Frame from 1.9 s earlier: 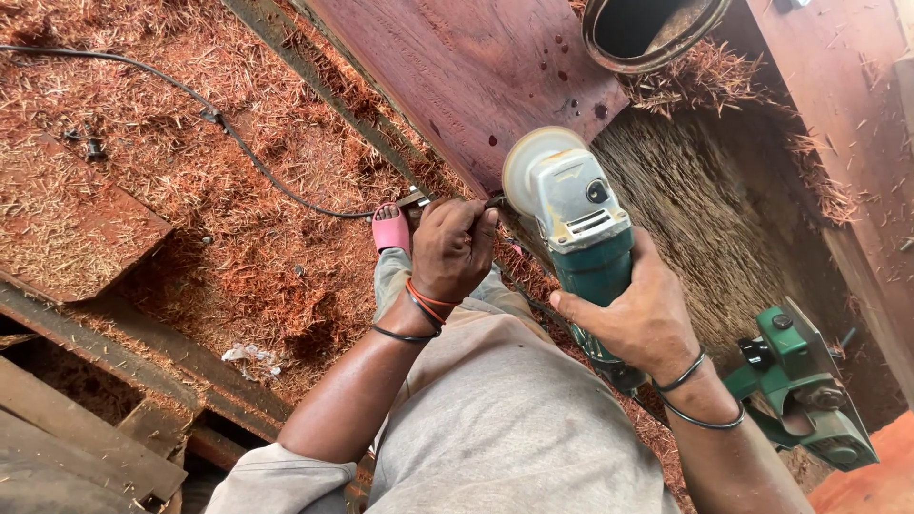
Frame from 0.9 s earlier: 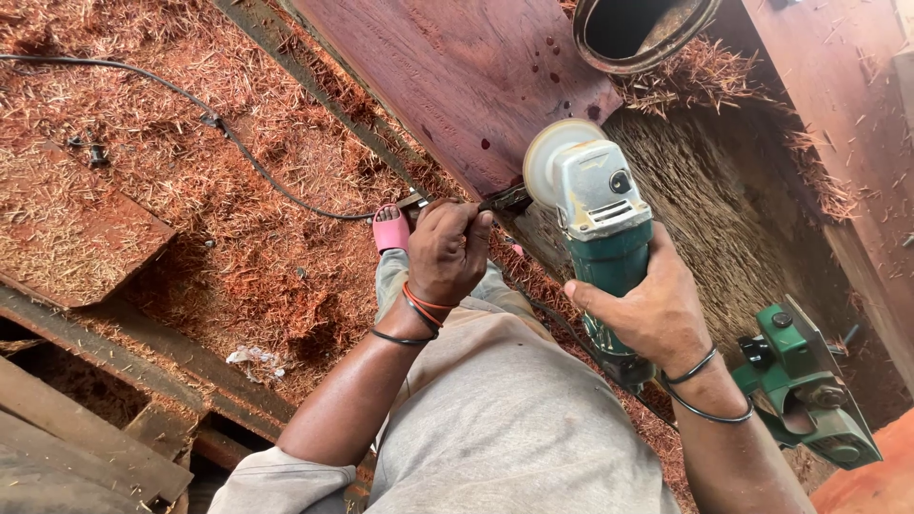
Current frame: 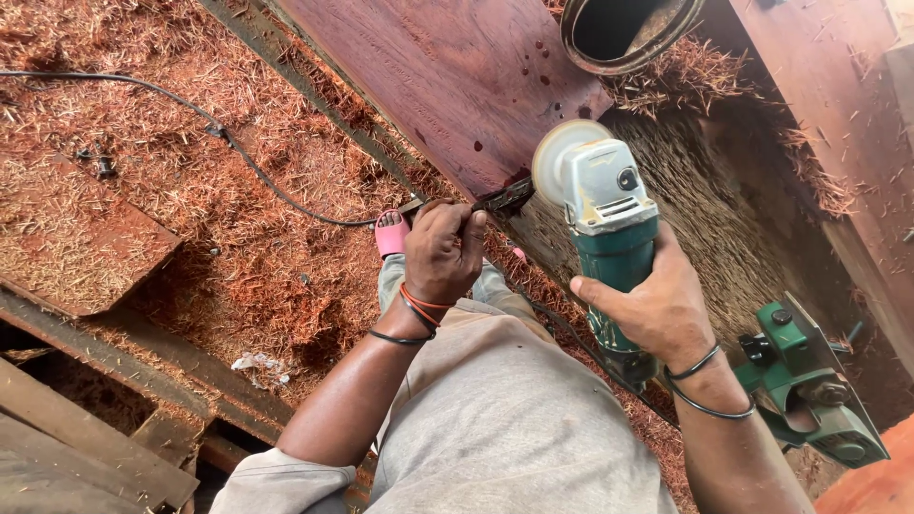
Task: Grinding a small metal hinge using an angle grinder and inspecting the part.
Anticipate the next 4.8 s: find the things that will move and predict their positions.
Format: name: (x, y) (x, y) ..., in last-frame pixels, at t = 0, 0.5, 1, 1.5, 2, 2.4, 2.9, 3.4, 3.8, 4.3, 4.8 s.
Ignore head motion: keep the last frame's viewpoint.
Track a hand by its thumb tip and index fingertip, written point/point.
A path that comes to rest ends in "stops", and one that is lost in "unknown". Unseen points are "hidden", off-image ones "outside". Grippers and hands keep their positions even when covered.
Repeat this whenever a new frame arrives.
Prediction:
teal and silver angle grinder: (613, 238) (574, 247) (570, 247) (586, 240) (608, 234) (633, 235) (605, 239) (575, 246) (569, 248) (580, 243) (594, 238)
small flat metal hinge piece: (500, 198) (484, 203) (482, 204) (490, 200) (498, 197) (506, 193) (497, 195) (485, 200) (481, 202) (488, 199) (495, 198)
right hand: (577, 286)/(621, 229) (547, 295)/(592, 241) (543, 296)/(590, 238) (555, 290)/(602, 233) (572, 281)/(612, 225) (597, 278)/(640, 229) (571, 286)/(614, 233) (547, 295)/(593, 236) (542, 297)/(589, 238) (552, 292)/(599, 231) (561, 287)/(606, 233)

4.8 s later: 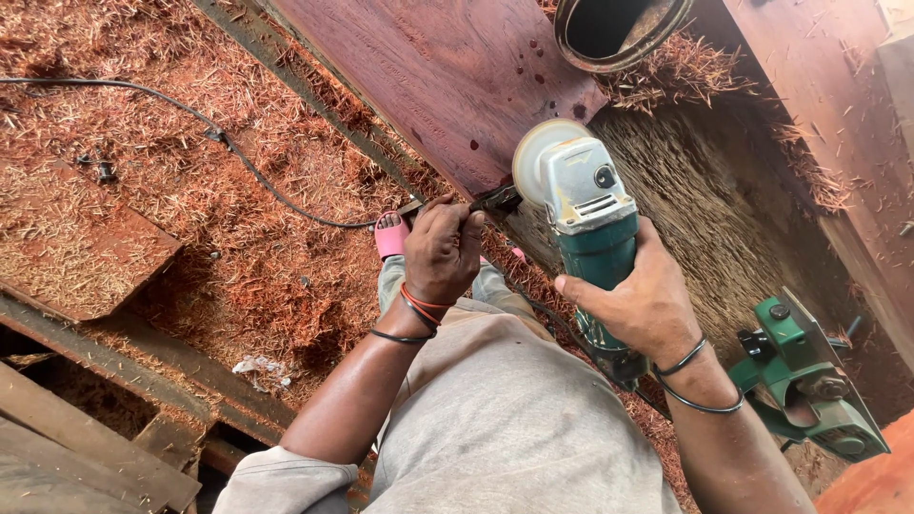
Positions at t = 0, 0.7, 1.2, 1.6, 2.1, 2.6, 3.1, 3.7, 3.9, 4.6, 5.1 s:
teal and silver angle grinder: (594, 236) (666, 236) (725, 255) (720, 256) (719, 244) (716, 252) (712, 246) (706, 245) (695, 246) (652, 244) (609, 232)
small flat metal hinge piece: (494, 197) (506, 154) hidden hidden hidden hidden hidden hidden hidden (469, 167) (489, 178)
left hand: (481, 214)/(473, 213) (484, 181)/(479, 178) (580, 17)/(569, 25) (549, 15)/(526, 26) (542, 13)/(522, 18) (536, 11)/(516, 21) outside/(496, 5) outside outside (438, 192)/(442, 197) (464, 202)/(458, 206)
right hand: (562, 285)/(605, 231) (624, 271)/(658, 226) (678, 281)/(710, 247) (681, 275)/(714, 244) (680, 269)/(705, 233) (682, 272)/(708, 238) (682, 271)/(706, 232) (675, 271)/(702, 232) (666, 270)/(695, 236) (613, 282)/(644, 234) (574, 276)/(614, 219)

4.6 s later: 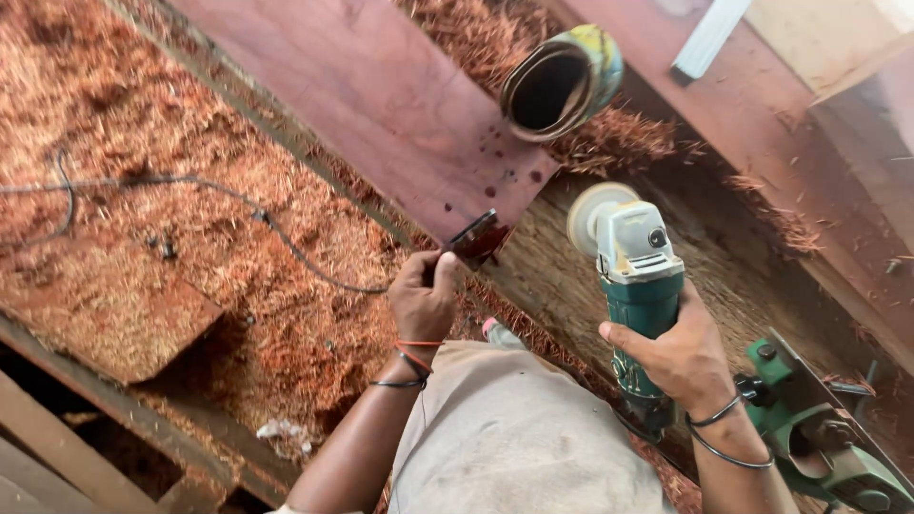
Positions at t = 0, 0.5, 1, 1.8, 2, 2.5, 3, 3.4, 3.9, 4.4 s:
teal and silver angle grinder: (640, 294) (598, 284) (586, 279) (555, 289) (555, 289) (568, 287) (581, 279) (602, 273) (564, 284) (551, 288)
small flat metal hinge piece: (470, 233) (487, 241) (486, 248) (471, 255) (471, 256) (477, 253) (484, 248) (489, 244) (477, 253) (470, 254)
left hand: (444, 255)/(448, 259) (466, 263)/(461, 266) stops
right hand: (606, 331)/(633, 285) (568, 326)/(603, 272) (558, 321)/(591, 264) (529, 332)/(569, 278) (529, 333)/(568, 278) (539, 330)/(580, 277) (551, 320)/(586, 262) (570, 313)/(604, 262) (537, 328)/(575, 275) (528, 332)/(568, 275)

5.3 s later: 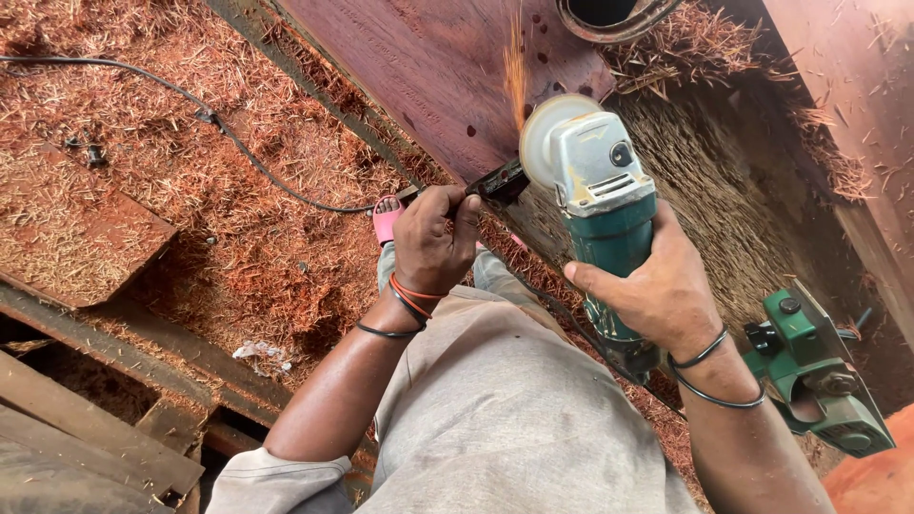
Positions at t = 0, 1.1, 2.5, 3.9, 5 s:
teal and silver angle grinder: (608, 223) (587, 233) (613, 223) (726, 254) (727, 262)
left hand: (475, 197)/(464, 200) (476, 199)/(466, 204) (476, 199)/(463, 204) outside outside
right hand: (572, 272)/(618, 208) (554, 284)/(601, 217) (577, 269)/(614, 204) (684, 275)/(717, 247) (688, 281)/(717, 250)

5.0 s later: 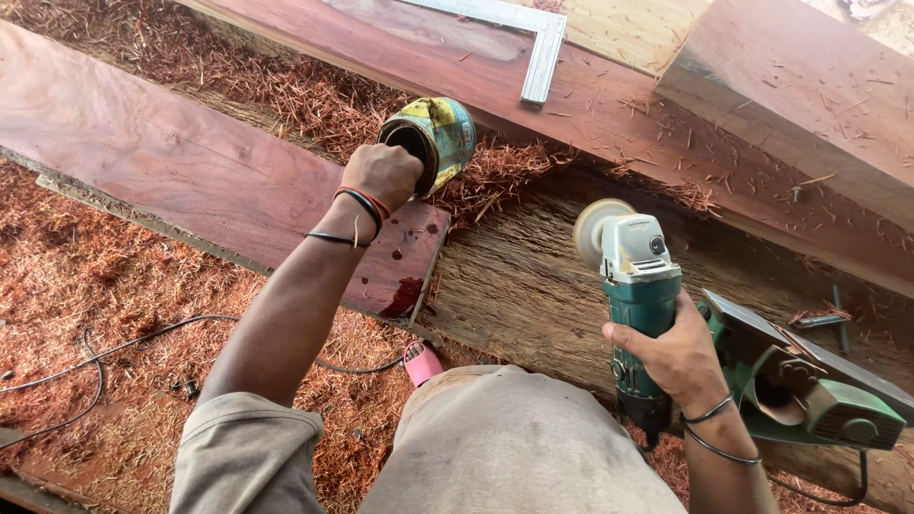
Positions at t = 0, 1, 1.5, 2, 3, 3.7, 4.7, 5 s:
teal and silver angle grinder: (640, 303) (620, 298) (619, 296) (615, 296) (617, 299) (580, 301) (507, 306) (502, 305)
small flat metal hinge piece: hidden (426, 320) (433, 326) (431, 334) (430, 350) (410, 324) (431, 298) (427, 296)
left hand: (408, 167)/(396, 179) (410, 313)/(411, 298) (421, 321)/(413, 306) (413, 326)/(411, 308) (416, 341)/(420, 326) (401, 325)/(406, 338) (413, 312)/(418, 327) (410, 308)/(415, 321)
right hand: (607, 331)/(636, 294) (592, 327)/(616, 290) (592, 326)/(617, 287) (590, 328)/(618, 286) (589, 331)/(611, 288) (559, 340)/(577, 289) (493, 349)/(507, 292) (488, 350)/(503, 293)

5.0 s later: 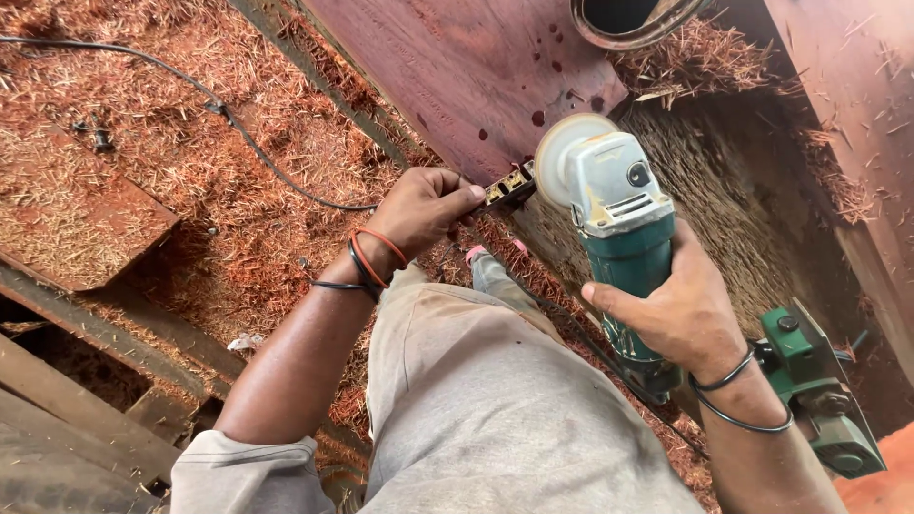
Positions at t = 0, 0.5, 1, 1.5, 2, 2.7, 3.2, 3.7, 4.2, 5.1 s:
teal and silver angle grinder: (626, 244) (624, 239) (603, 249) (594, 255) (611, 247) (623, 237) (627, 234) (597, 248) (597, 250) (629, 234)
right hand: (590, 290)/(623, 227) (589, 289)/(626, 227) (570, 301)/(612, 237) (563, 305)/(607, 240) (575, 297)/(619, 233) (587, 286)/(623, 221) (591, 281)/(627, 219) (564, 298)/(609, 234) (564, 299)/(609, 234) (591, 281)/(627, 217)

